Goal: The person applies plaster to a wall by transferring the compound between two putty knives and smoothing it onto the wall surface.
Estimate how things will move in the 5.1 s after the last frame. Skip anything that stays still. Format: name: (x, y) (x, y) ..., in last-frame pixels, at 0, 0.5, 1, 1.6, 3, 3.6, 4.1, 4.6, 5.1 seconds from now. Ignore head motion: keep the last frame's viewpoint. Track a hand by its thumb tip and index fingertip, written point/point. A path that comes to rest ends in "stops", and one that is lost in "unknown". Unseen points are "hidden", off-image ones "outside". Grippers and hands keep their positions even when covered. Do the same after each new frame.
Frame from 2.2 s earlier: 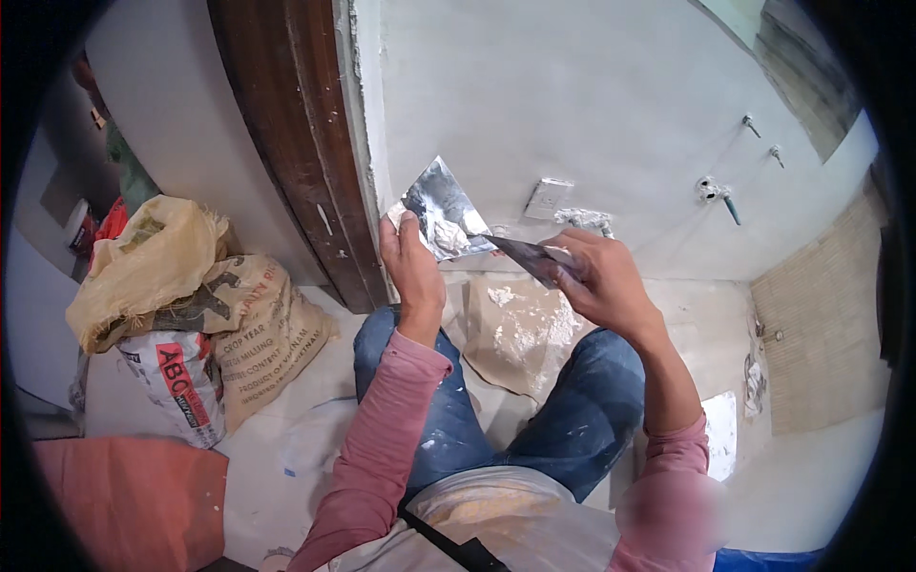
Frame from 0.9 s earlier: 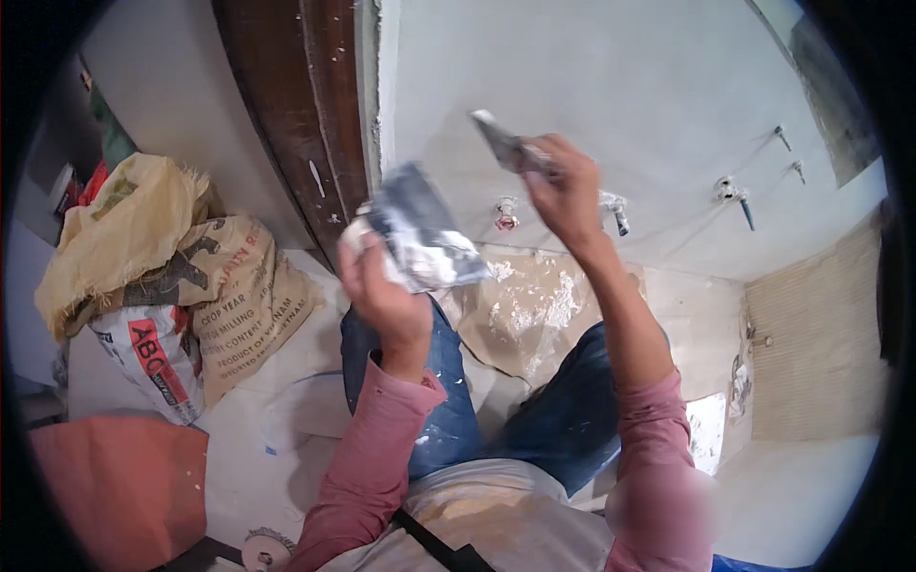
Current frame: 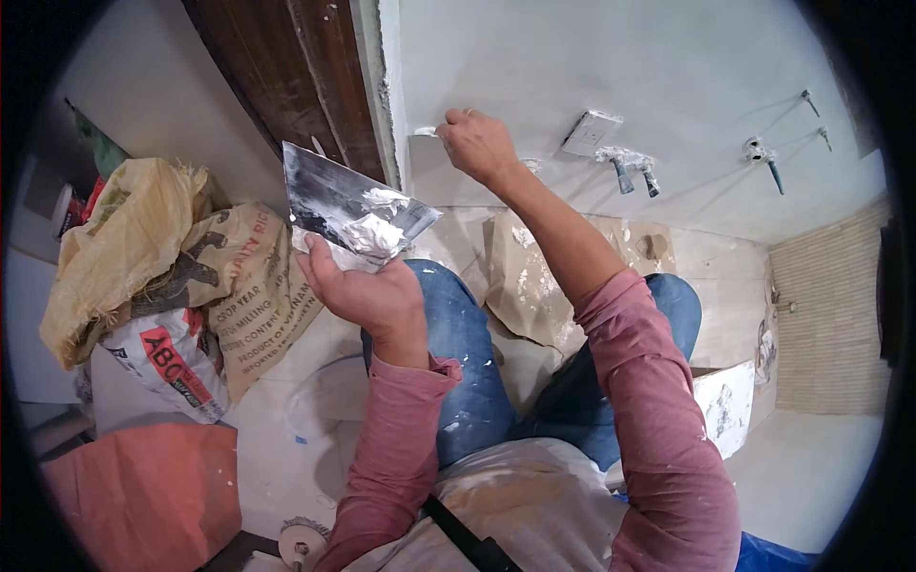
dark steel putty knife: (434, 132) (433, 110) (453, 132) (434, 122) (438, 138) (439, 83) (444, 11) outside (433, 122)
right hand: (452, 137)/(450, 139) (454, 109)/(456, 111) (473, 138)/(467, 135) (455, 127)/(456, 130) (455, 141)/(456, 146) (458, 83)/(463, 89) (469, 13)/(472, 8) outside (451, 122)/(454, 129)

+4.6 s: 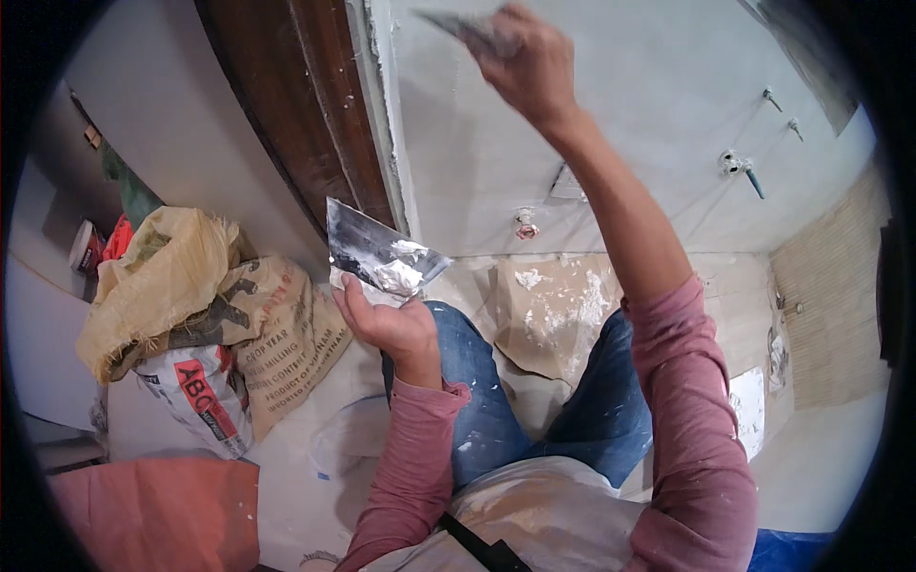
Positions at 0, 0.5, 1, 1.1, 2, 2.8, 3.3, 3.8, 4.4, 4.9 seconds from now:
dark steel putty knife: (467, 30) (436, 182) (434, 129) (434, 117) (456, 137) (439, 113) outside (453, 198) (476, 82) (526, 51)
right hand: (474, 47)/(482, 45) (452, 181)/(455, 187) (450, 128)/(453, 131) (451, 117)/(455, 119) (465, 139)/(470, 136) (457, 118)/(454, 110) outside (468, 202)/(469, 203) (485, 81)/(490, 74) (530, 64)/(535, 56)

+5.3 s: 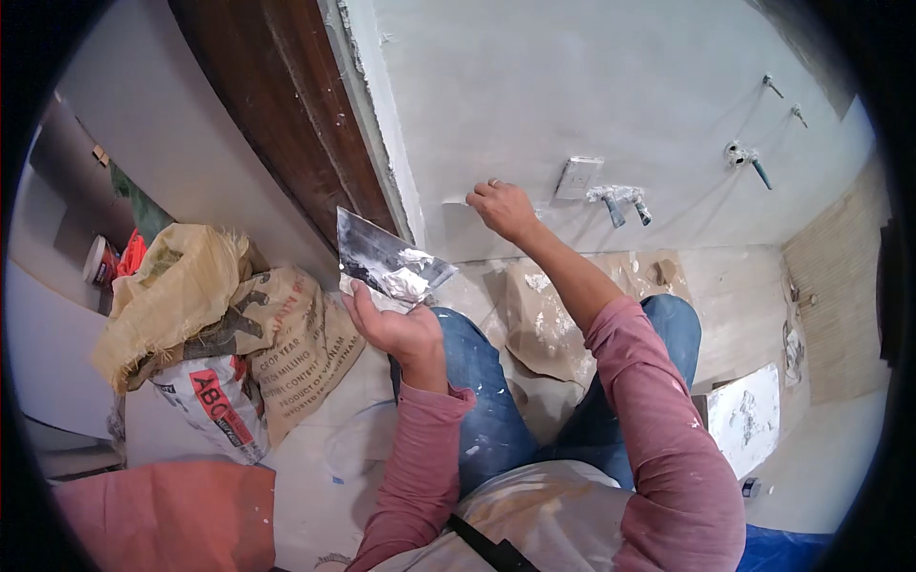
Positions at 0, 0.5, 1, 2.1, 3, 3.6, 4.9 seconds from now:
wide putty knife with plaster-caked handle: (388, 265) (387, 264) (429, 255) (488, 254) (409, 252) (392, 255) (400, 253)
dark steel putty knife: (461, 202) (472, 95) (533, 17) (568, 224) (487, 182) (437, 176) (456, 206)
left hand: (356, 281)/(348, 262) (355, 282)/(350, 259) (390, 259)/(394, 239) (453, 250)/(462, 239) (376, 266)/(383, 252) (355, 276)/(362, 258) (360, 274)/(366, 257)
right hand: (480, 205)/(475, 204) (498, 91)/(495, 89) (539, 5)/outside (563, 238)/(572, 219) (501, 183)/(497, 178) (460, 177)/(455, 175) (475, 212)/(472, 210)

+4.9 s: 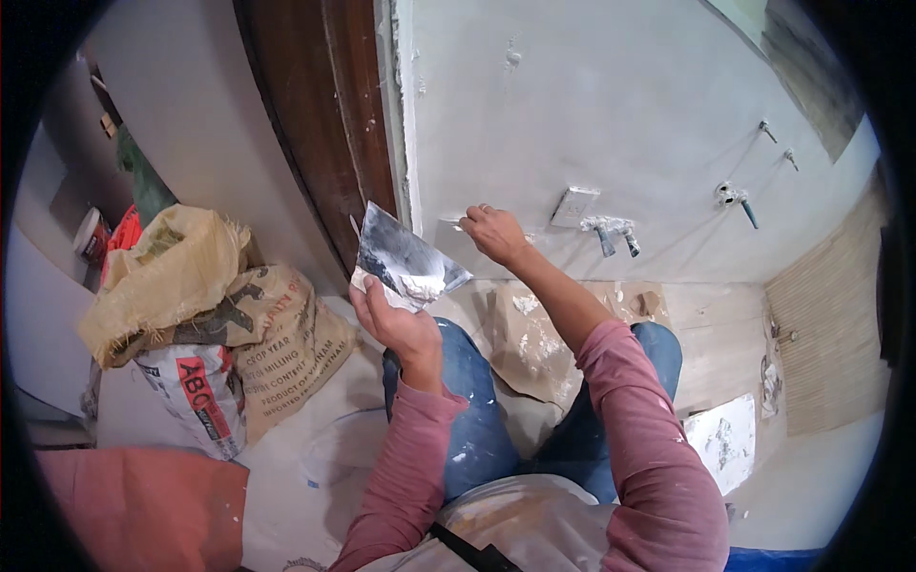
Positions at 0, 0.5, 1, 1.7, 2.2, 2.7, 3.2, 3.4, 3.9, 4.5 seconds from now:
dark steel putty knife: (455, 223) (446, 130) (478, 41) (445, 37) (455, 18) (490, 16) (484, 169) (476, 122) outside outside
right hand: (473, 230)/(470, 229) (464, 136)/(463, 131) (479, 56)/(485, 54) (449, 33)/(471, 38) (455, 13)/(466, 19) (490, 2)/(515, 16) (500, 170)/(506, 169) (508, 121)/(508, 124) outside outside

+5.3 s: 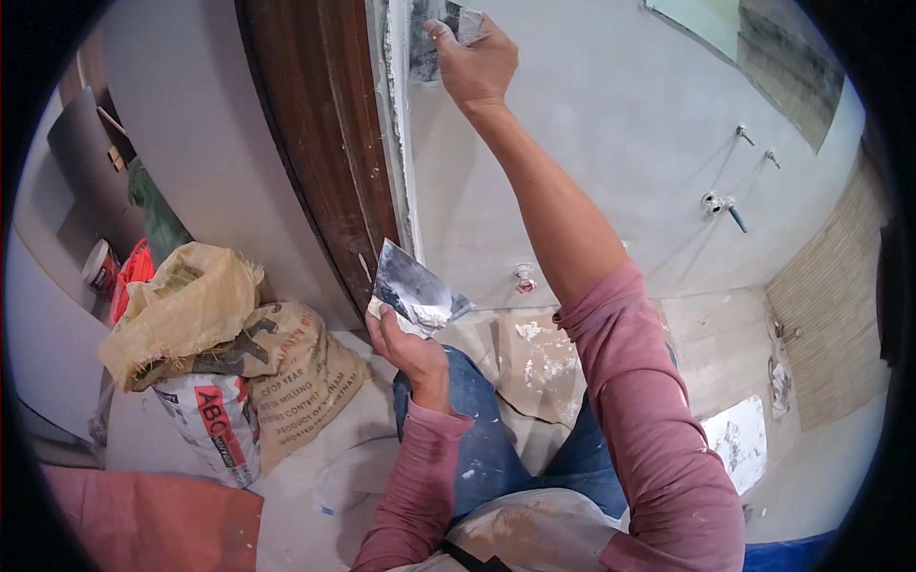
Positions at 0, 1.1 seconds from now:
dark steel putty knife: (438, 37) (441, 79)
right hand: (429, 24)/(449, 32) (432, 70)/(451, 76)

